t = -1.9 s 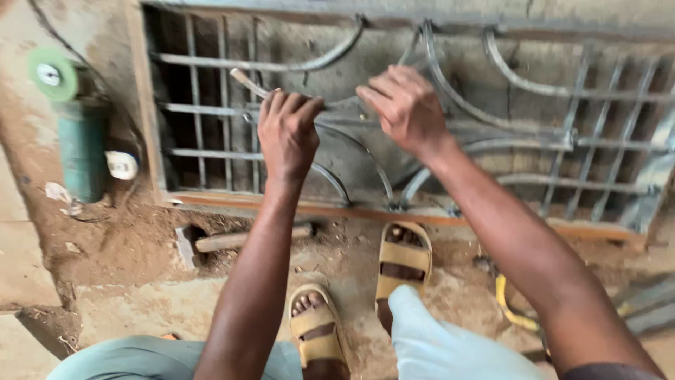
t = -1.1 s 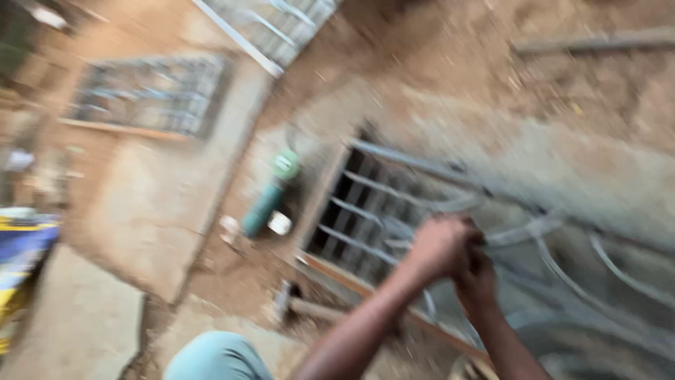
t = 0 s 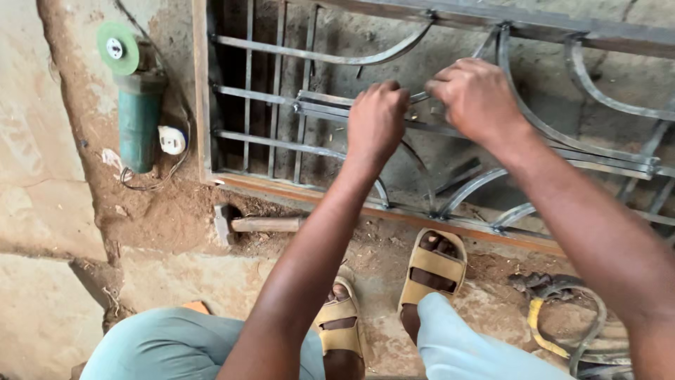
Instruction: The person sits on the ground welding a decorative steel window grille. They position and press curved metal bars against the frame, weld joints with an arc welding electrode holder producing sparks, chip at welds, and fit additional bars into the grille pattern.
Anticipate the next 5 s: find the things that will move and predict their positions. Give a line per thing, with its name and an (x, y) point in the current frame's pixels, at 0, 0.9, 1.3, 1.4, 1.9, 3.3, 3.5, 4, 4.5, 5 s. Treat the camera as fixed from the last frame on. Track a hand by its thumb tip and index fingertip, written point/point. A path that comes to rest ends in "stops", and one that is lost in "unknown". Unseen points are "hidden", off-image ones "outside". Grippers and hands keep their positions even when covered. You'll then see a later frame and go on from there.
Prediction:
curved steel bar: (417, 98) (415, 96) (423, 93) (424, 94) (428, 95) (422, 104) (415, 104) (419, 96) (427, 91) (429, 91)
welding electrode holder: hidden hidden hidden hidden hidden hidden hidden (561, 138) (537, 99) (552, 107)
left hand: (400, 103)/(402, 106) (402, 104)/(401, 108) (411, 102)/(412, 100) (413, 101)/(414, 100) (418, 95)/(418, 98) (433, 103)/(430, 103) (431, 107)/(424, 107) (427, 100)/(422, 101) (432, 93)/(426, 95) (428, 94)/(428, 98)
right hand: (450, 98)/(431, 89) (439, 96)/(425, 89) (441, 98)/(431, 85) (442, 95)/(433, 81) (447, 88)/(439, 74) unknown

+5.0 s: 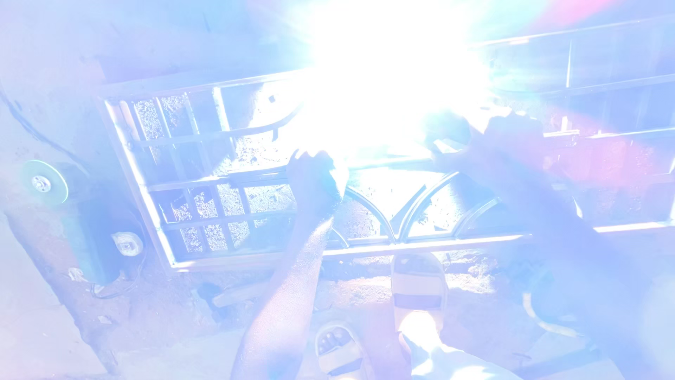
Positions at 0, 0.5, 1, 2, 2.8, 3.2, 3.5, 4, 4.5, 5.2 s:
curved steel bar: (333, 147) (334, 147) (336, 147) (336, 148) (336, 146) (334, 143) (333, 146) (331, 150) (332, 150) (322, 158)
welding electrode holder: (448, 129) (431, 113) (433, 112) (434, 113) (430, 109) (435, 132) (453, 186) (472, 146) (490, 190) (253, 202)
left hand: (334, 149)/(334, 154) (340, 149)/(337, 142) (342, 149)/(340, 146) (342, 149)/(337, 144) (340, 151)/(336, 145) (336, 157)/(334, 150) (334, 153)/(331, 156) (332, 157)/(330, 158) (325, 163)/(325, 161) (344, 199)/(319, 168)
right hand: (434, 155)/(463, 111) (431, 156)/(461, 94) (433, 154)/(461, 101) (440, 148)/(473, 110) (435, 152)/(462, 103) (431, 171)/(469, 129) (447, 229)/(486, 188) (435, 212)/(461, 168) (480, 227)/(480, 181) (270, 254)/(267, 186)

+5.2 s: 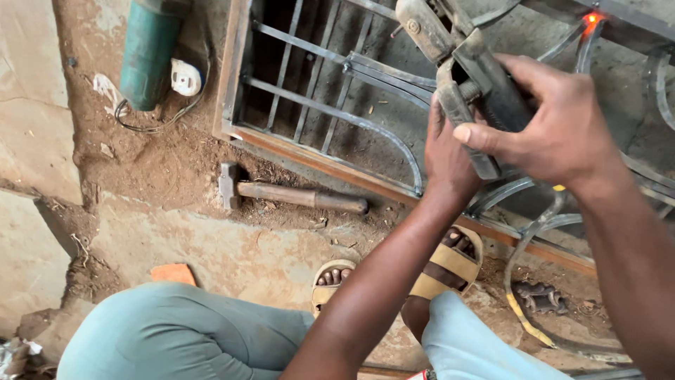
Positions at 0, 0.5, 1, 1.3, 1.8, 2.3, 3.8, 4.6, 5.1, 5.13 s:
welding electrode holder: (477, 69) (506, 108) (405, 103) (378, 103) (370, 115) (379, 120) (431, 130) (421, 134) (415, 137) (414, 138)
left hand: (490, 135)/(481, 90) (416, 112)/(374, 74) (341, 164)/(322, 143) (326, 197)/(307, 177) (332, 204)/(309, 181) (348, 203)/(329, 181) (426, 203)/(418, 183) (428, 211)/(417, 187) (421, 216)/(411, 195) (420, 216)/(410, 195)
right hand: (466, 135)/(491, 61) (476, 163)/(501, 106) (384, 155)/(416, 88) (369, 153)/(382, 99) (365, 163)/(369, 107) (367, 161)/(373, 118) (413, 168)/(427, 122) (413, 169)/(437, 110) (403, 179)/(417, 133) (402, 180)/(416, 135)

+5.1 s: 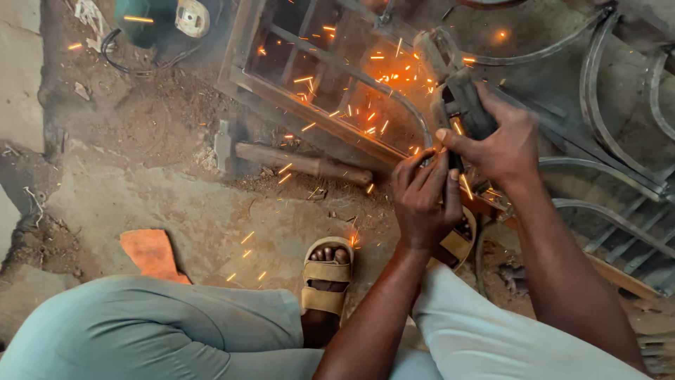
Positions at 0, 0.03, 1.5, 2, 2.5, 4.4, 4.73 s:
welding electrode holder: (459, 90) (458, 90) (451, 87) (440, 89) (441, 83) hidden hidden
left hand: (453, 172)/(446, 150) (453, 172)/(446, 150) (459, 180)/(442, 149) (452, 177)/(429, 145) (452, 176)/(429, 145) (517, 258)/(514, 232) outside
right hand: (441, 133)/(460, 87) (440, 133)/(459, 88) (440, 132)/(461, 88) (424, 131)/(446, 74) (426, 129)/(446, 80) unknown

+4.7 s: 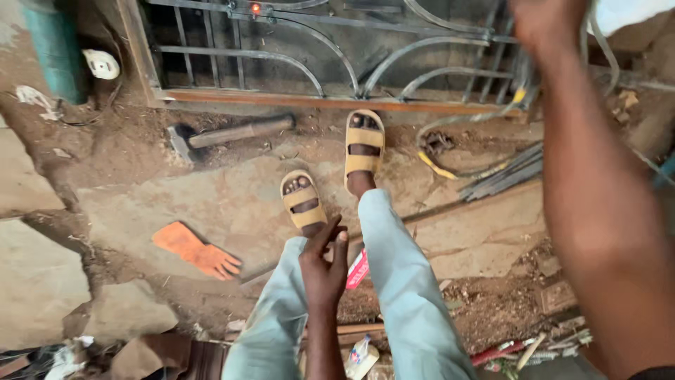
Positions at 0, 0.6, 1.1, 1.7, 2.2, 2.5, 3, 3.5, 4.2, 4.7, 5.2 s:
welding electrode holder: hidden (452, 286) (471, 212) (463, 200) (463, 200) (463, 200) (463, 200) (468, 183) (468, 209) (465, 212) (456, 215)
left hand: (346, 232)/(339, 217) (276, 294)/(269, 279) (340, 279)/(333, 267) (380, 270)/(373, 258) (368, 253)/(362, 244) (374, 245)/(367, 238) (413, 209)/(416, 212) (406, 205)/(399, 206) (408, 204)/(405, 200) (410, 209)/(405, 206) (416, 204)/(407, 203)
right hand: (503, 15)/(520, 12) (439, 298)/(456, 291) (466, 205)/(504, 211) (419, 226)/(427, 220) (407, 219)/(410, 217) (461, 193)/(462, 185) (427, 215)/(431, 204) (468, 180)/(466, 173) (476, 236)/(465, 212) (471, 233)/(471, 220) (464, 235)/(467, 223)

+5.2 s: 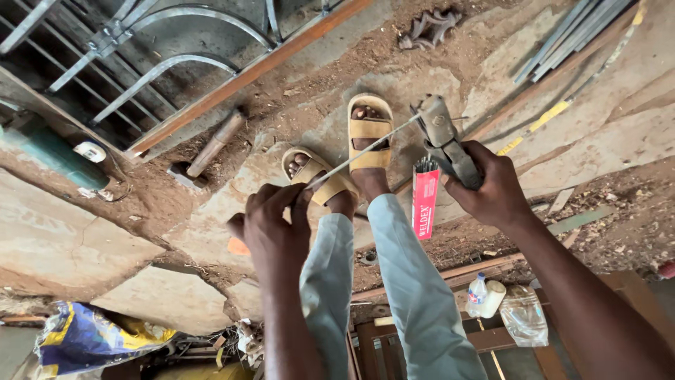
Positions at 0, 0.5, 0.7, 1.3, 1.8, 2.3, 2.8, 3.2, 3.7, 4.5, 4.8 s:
welding electrode holder: (448, 145) (534, 132) (549, 152) (448, 62) (416, 47) (425, 47) (423, 67) (426, 80) stops
long welding rod: (364, 151) (546, 18) (607, 24) outside outside outside outside outside stops
left hand: (308, 190)/(304, 190) (298, 184)/(289, 164) (313, 186)/(307, 168) (302, 184)/(297, 168) (244, 198)/(241, 183) (230, 214)/(227, 200) (232, 229)/(230, 214) (227, 344)/(225, 323) outside outside outside
right hand: (449, 179)/(453, 157) (540, 154)/(526, 137) (524, 148)/(557, 147) (431, 75)/(461, 57) (377, 56)/(392, 61) (384, 73)/(411, 63) (383, 111)/(419, 88) (436, 262)/(446, 231) outside outside outside

